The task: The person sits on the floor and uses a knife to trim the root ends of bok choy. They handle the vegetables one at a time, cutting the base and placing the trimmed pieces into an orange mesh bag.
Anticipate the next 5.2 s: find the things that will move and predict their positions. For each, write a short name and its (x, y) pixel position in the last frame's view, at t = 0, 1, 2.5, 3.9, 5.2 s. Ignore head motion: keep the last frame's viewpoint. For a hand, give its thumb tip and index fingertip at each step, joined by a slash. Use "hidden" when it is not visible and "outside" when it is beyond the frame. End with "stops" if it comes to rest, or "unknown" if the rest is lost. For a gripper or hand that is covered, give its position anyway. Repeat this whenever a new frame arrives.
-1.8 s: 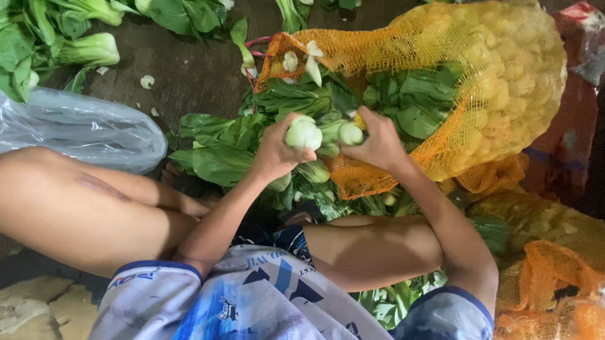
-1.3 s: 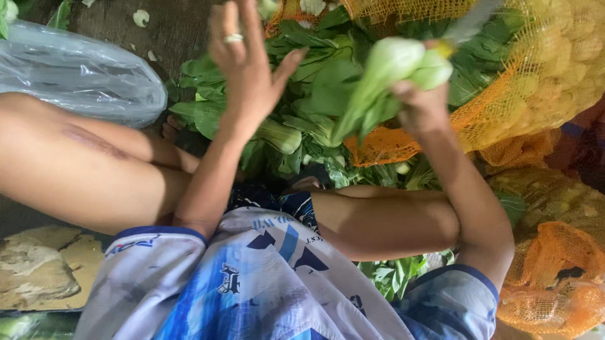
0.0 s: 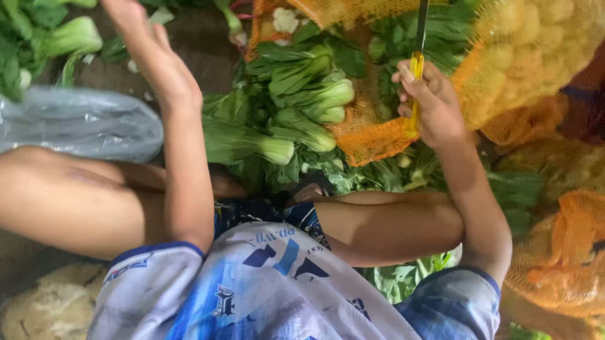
yellow-handled knife: (417, 61) (370, 118) (350, 86) (330, 117) (375, 41)
bok choy head: (251, 144) (325, 111) (318, 127) (333, 138) (345, 101)
large bok choy head: (317, 96) (317, 96) (317, 96) (285, 99) (279, 130)
left hand: (130, 26)/outside (343, 142)/(331, 93) (283, 88)/(323, 84) (310, 134)/(287, 78) (271, 88)/(303, 61)
right hand: (405, 76)/(402, 69) (372, 129)/(389, 122) (326, 124)/(348, 92) (334, 151)/(343, 109) (342, 85)/(354, 59)

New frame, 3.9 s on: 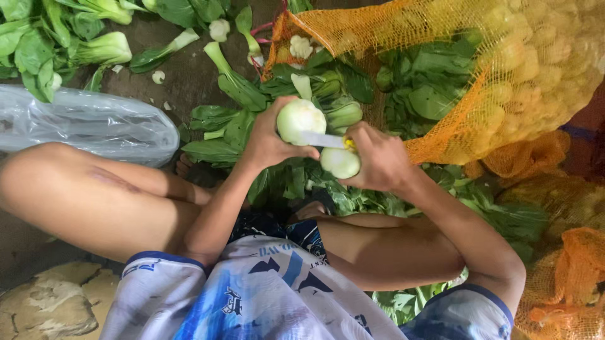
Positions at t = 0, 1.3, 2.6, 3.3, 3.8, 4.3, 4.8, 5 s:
yellow-handled knife: (338, 142) (385, 75) (480, 105) (395, 146) (386, 162) (378, 159) (366, 144) (365, 143)
bok choy head: (340, 161) (353, 128) hidden hidden hidden hidden hidden hidden
large bok choy head: (301, 123) (292, 150) hidden hidden hidden hidden hidden hidden
bok choy head: (340, 110) (340, 110) (340, 110) (349, 124) (363, 139) (351, 137) (328, 157) (328, 153)
left hand: (318, 156)/(301, 102) (285, 111)/(316, 88) (374, 49)/(353, 6) (367, 148)/(342, 99) (378, 167)/(364, 126) (359, 165)/(350, 137) (315, 146)/(332, 133) (327, 156)/(330, 130)
right hand: (340, 174)/(351, 135) (352, 113)/(364, 89) (466, 122)/(460, 103) (404, 150)/(412, 152) (391, 165)/(408, 166) (377, 160)/(396, 159) (339, 172)/(360, 137) (346, 166)/(353, 140)

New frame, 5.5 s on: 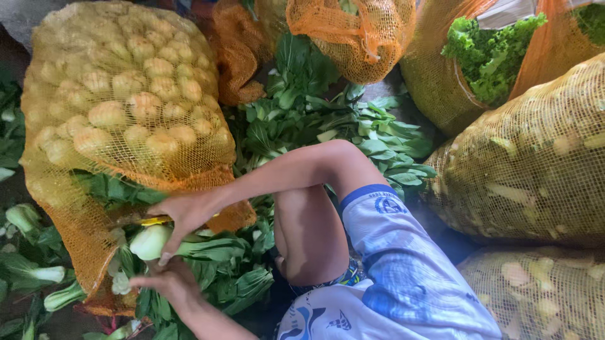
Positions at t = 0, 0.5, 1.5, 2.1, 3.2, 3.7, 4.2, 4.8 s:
yellow-handled knife: (151, 221) (128, 180) (118, 263) (102, 286) (67, 230) (98, 243) (52, 180) (109, 247)
bok choy head: (178, 246) (169, 226) (143, 263) (121, 283) (118, 247) (135, 283) hidden hidden
bok choy head: hidden (162, 265) (128, 288) (92, 303) (134, 290) (131, 305) hidden hidden
left hand: (134, 285)/(148, 236) (222, 227)/(201, 231) (152, 277)/(123, 279) (119, 285)/(69, 313) outside/(86, 289) outside/(64, 332) unknown
right hand: (167, 259)/(149, 223) (144, 220)/(131, 205) (168, 262)/(116, 251) (138, 282)/(94, 277) (91, 260)/(88, 237) (91, 245)/(102, 237) (68, 201)/(48, 188) (136, 261)/(125, 248)

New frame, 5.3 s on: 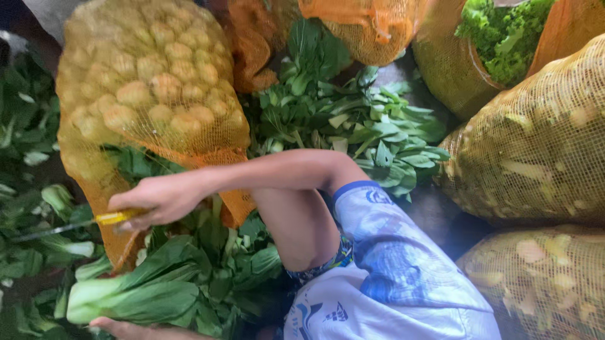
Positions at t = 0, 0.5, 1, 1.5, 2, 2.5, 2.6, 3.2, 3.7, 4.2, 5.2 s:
yellow-handled knife: (98, 220) (101, 233) (109, 229) (105, 230) (120, 239) (125, 246) (128, 249) (122, 263) (124, 279) (122, 263) (147, 225)
large bok choy head: (130, 297) (136, 287) (138, 289) (135, 287) (171, 276) (172, 269) (173, 270) (167, 276) (176, 278) (175, 273) (143, 238)
left hand: (127, 300)/(128, 289) (118, 281)/(112, 269) (124, 284)/(115, 273) (127, 294)/(114, 284) (154, 285)/(144, 267) (157, 278)/(142, 263) (158, 278)/(142, 264) (154, 286)/(127, 278) (161, 281)/(135, 270) (169, 275)/(150, 267) (170, 226)/(142, 231)
right hand: (123, 233)/(117, 225) (130, 245)/(124, 236) (135, 243)/(128, 237) (132, 238)/(123, 235) (148, 242)/(148, 231) (153, 248)/(149, 237) (154, 250)/(150, 240) (150, 262)/(151, 251) (154, 279)/(149, 265) (151, 266)/(132, 257) (151, 223)/(152, 197)

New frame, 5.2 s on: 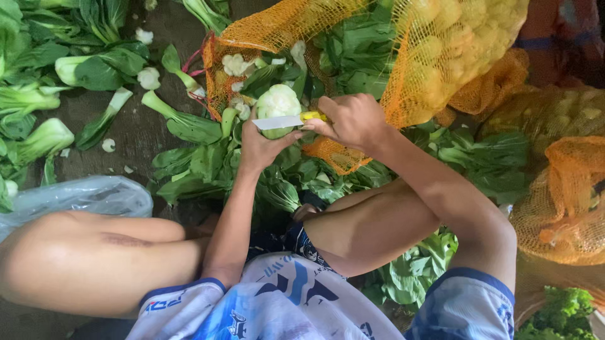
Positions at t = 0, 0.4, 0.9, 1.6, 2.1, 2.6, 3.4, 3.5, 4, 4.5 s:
yellow-handled knife: (301, 119) (323, 88) (310, 113) (321, 82) (356, 62) (477, 53) (391, 111) (366, 91) (314, 123) (320, 141)
large bok choy head: (278, 111) (283, 124) (288, 117) (257, 127) (256, 111) hidden hidden hidden hidden hidden
bok choy head: hidden hidden hidden hidden hidden hidden (272, 122) (264, 115) (256, 120) (299, 122)
left hand: (300, 136)/(282, 106) (299, 144)/(283, 105) (299, 143)/(286, 105) (272, 139)/(269, 110) (215, 55)/(232, 53) (276, 10)/(263, 5) (270, 132)/(265, 121) (258, 128)/(249, 113) (276, 143)/(261, 108) (320, 148)/(302, 104)
right hand: (306, 126)/(329, 113) (329, 101)/(343, 97) (327, 119)/(336, 108) (314, 110)/(318, 97) (350, 83)/(357, 73) (467, 71)/(449, 65) (382, 116)/(381, 109) (372, 115)/(362, 106) (316, 140)/(333, 132) (321, 149)/(351, 138)

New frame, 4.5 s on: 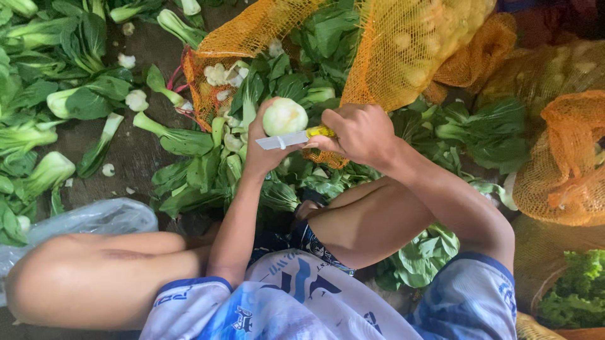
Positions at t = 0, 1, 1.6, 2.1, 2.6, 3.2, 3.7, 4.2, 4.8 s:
yellow-handled knife: (306, 136) (322, 81) (344, 35) (332, 74) (414, 52) (401, 75) (350, 84) (366, 88) (362, 79)
bok choy head: (285, 119) (299, 122) (323, 90) (287, 141) hidden hidden hidden hidden hidden
small bok choy head: (318, 95) (318, 95) (318, 95) (318, 95) (318, 95) (318, 95) (329, 136) (251, 142) (299, 113)
left hand: (309, 143)/(285, 101) (306, 139)/(291, 97) (280, 104)/(279, 91) (273, 120)/(289, 122) (264, 12)/(262, 29) (344, 133)/(319, 110) (324, 143)/(310, 137) (226, 162)/(207, 132) (258, 124)/(252, 92)
right hand: (308, 144)/(338, 128) (306, 106)/(308, 87) (321, 78)/(322, 56) (327, 90)/(326, 87) (403, 67)/(396, 65) (397, 89)/(390, 84) (349, 97)/(342, 90) (361, 101)/(358, 90) (357, 91)/(360, 98)

